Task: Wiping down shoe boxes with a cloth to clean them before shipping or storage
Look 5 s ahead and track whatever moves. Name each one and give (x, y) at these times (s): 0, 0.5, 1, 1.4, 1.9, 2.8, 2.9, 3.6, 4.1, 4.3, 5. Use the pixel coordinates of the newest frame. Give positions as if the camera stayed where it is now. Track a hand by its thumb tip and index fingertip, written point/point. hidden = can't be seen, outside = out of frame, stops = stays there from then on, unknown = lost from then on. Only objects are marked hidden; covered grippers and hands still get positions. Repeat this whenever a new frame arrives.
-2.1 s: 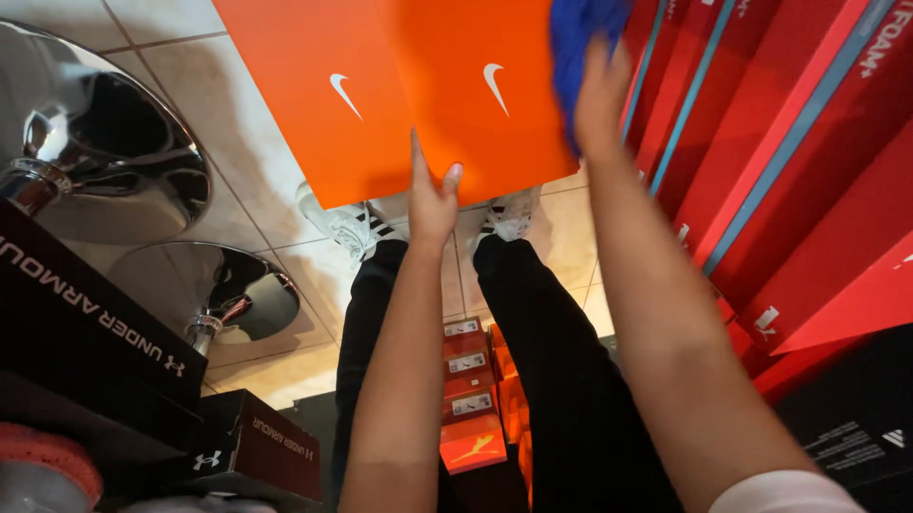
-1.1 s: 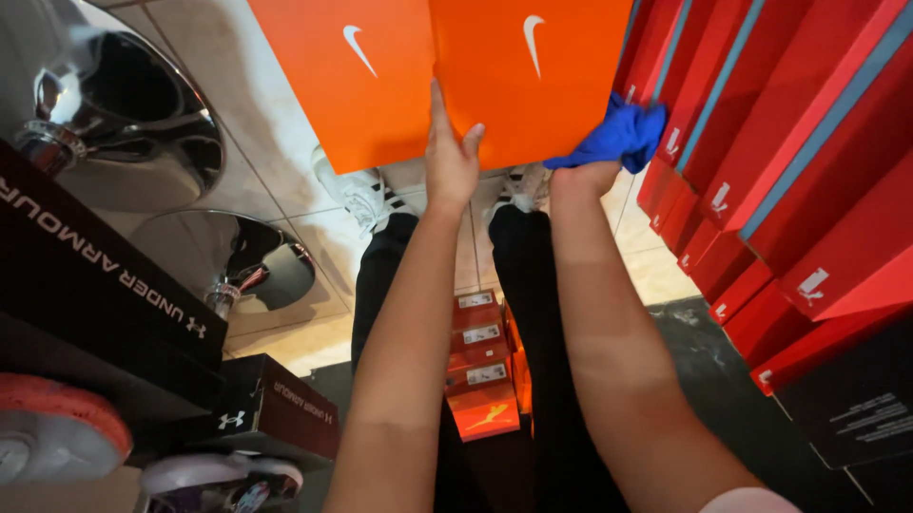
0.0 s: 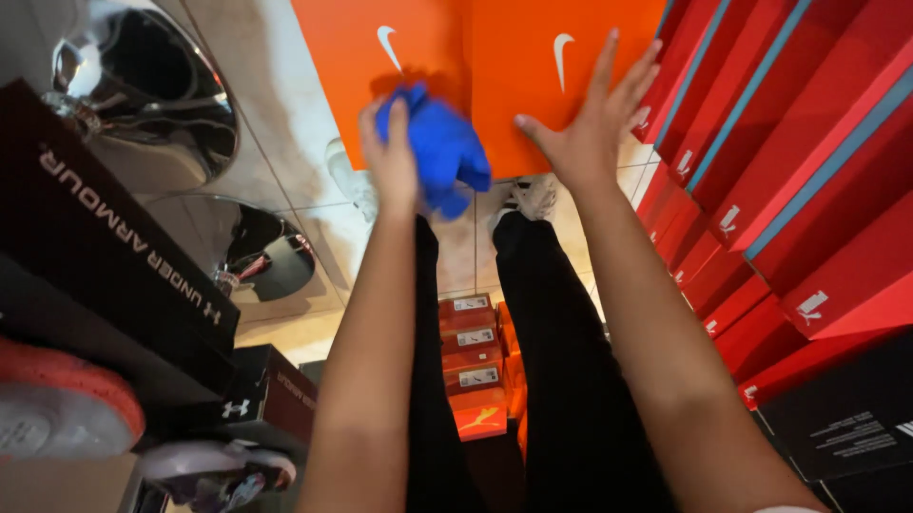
blue cleaning cloth: (439, 147) (445, 110) (454, 64) (462, 199) (445, 225) (548, 440) (556, 447) (533, 467) (547, 495) outside (529, 473)
orange Nike shoe box: (559, 68) (549, 80) (551, 76) (546, 74) (515, 98) (424, 345) (431, 361) (418, 436) (458, 472) (461, 474) (472, 468)
left hand: (401, 109)/(396, 102) (450, 45)/(455, 29) (471, 10)/outside (495, 145)/(479, 117) (495, 190)/(447, 143) (499, 428)/(481, 387) (497, 438)/(486, 393) (482, 469)/(486, 425) (531, 487)/(503, 470) outside/(502, 466) (510, 482)/(518, 445)
right hand: (516, 126)/(601, 45) (504, 125)/(595, 43) (498, 121)/(594, 41) (575, 89)/(631, 55) (572, 135)/(593, 101) (509, 347)/(520, 274) (503, 359)/(500, 287) (443, 473)/(399, 418) (457, 498)/(407, 453) (460, 473)/(422, 429) (437, 468)/(427, 445)

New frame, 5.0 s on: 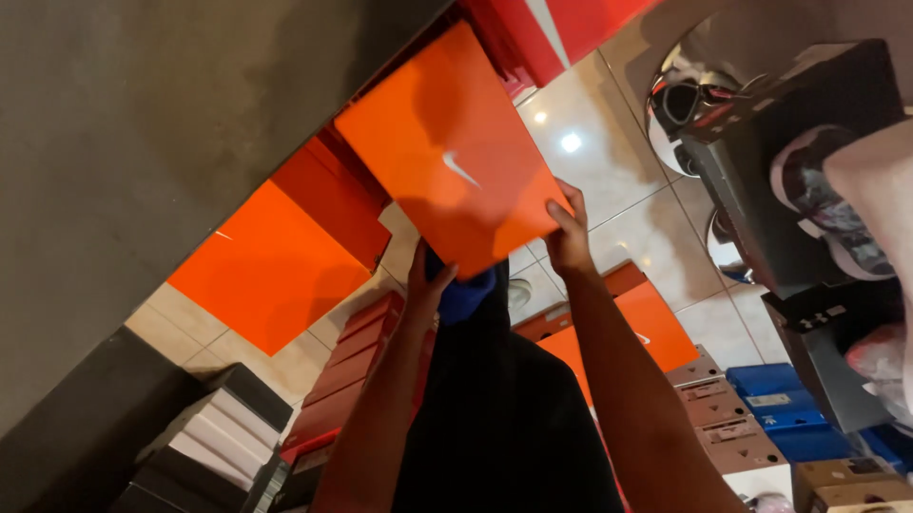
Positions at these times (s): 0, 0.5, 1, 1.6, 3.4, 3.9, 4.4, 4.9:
blue cleaning cloth: (466, 295) (449, 220) (590, 302) (658, 424) hidden (689, 304) (640, 308) (593, 311)
orange Nike shoe box: (456, 160) (412, 116) (375, 83) (375, 83) hidden hidden hidden hidden
orange Nike shoe box: (639, 335) (639, 335) (639, 335) (639, 335) (644, 336) (641, 341) (644, 328) (632, 301)
left hand: (464, 261)/(431, 232) (412, 180)/(406, 187) (590, 265)/(582, 251) (638, 375)/(626, 352) (668, 288)/(660, 284) (665, 291)/(666, 277) (667, 288)/(658, 285) (662, 265)/(658, 254)
right hand: (552, 201)/(557, 183) (475, 121)/(511, 124) (618, 304)/(614, 272) (668, 434)/(663, 431) unknown

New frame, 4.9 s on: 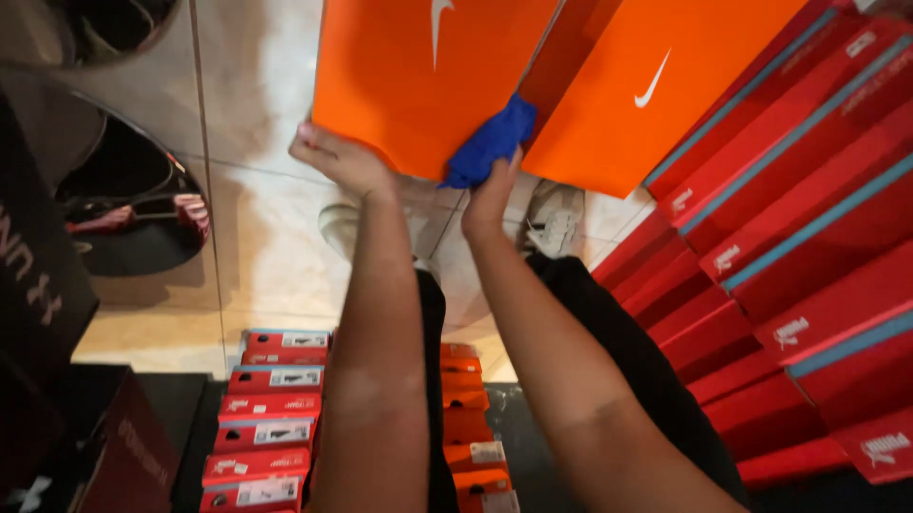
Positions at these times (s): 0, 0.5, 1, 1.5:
blue cleaning cloth: (489, 144) (571, 236) (552, 135) (550, 38)
orange Nike shoe box: (428, 64) (444, 103) (516, 86) (500, 76)
left hand: (316, 120)/(308, 124) (471, 272)/(438, 247) (555, 165)/(537, 123) (649, 6)/outside
right hand: (493, 155)/(511, 132) (564, 272)/(580, 228) (687, 172)/(807, 150) (648, 201)/(696, 146)

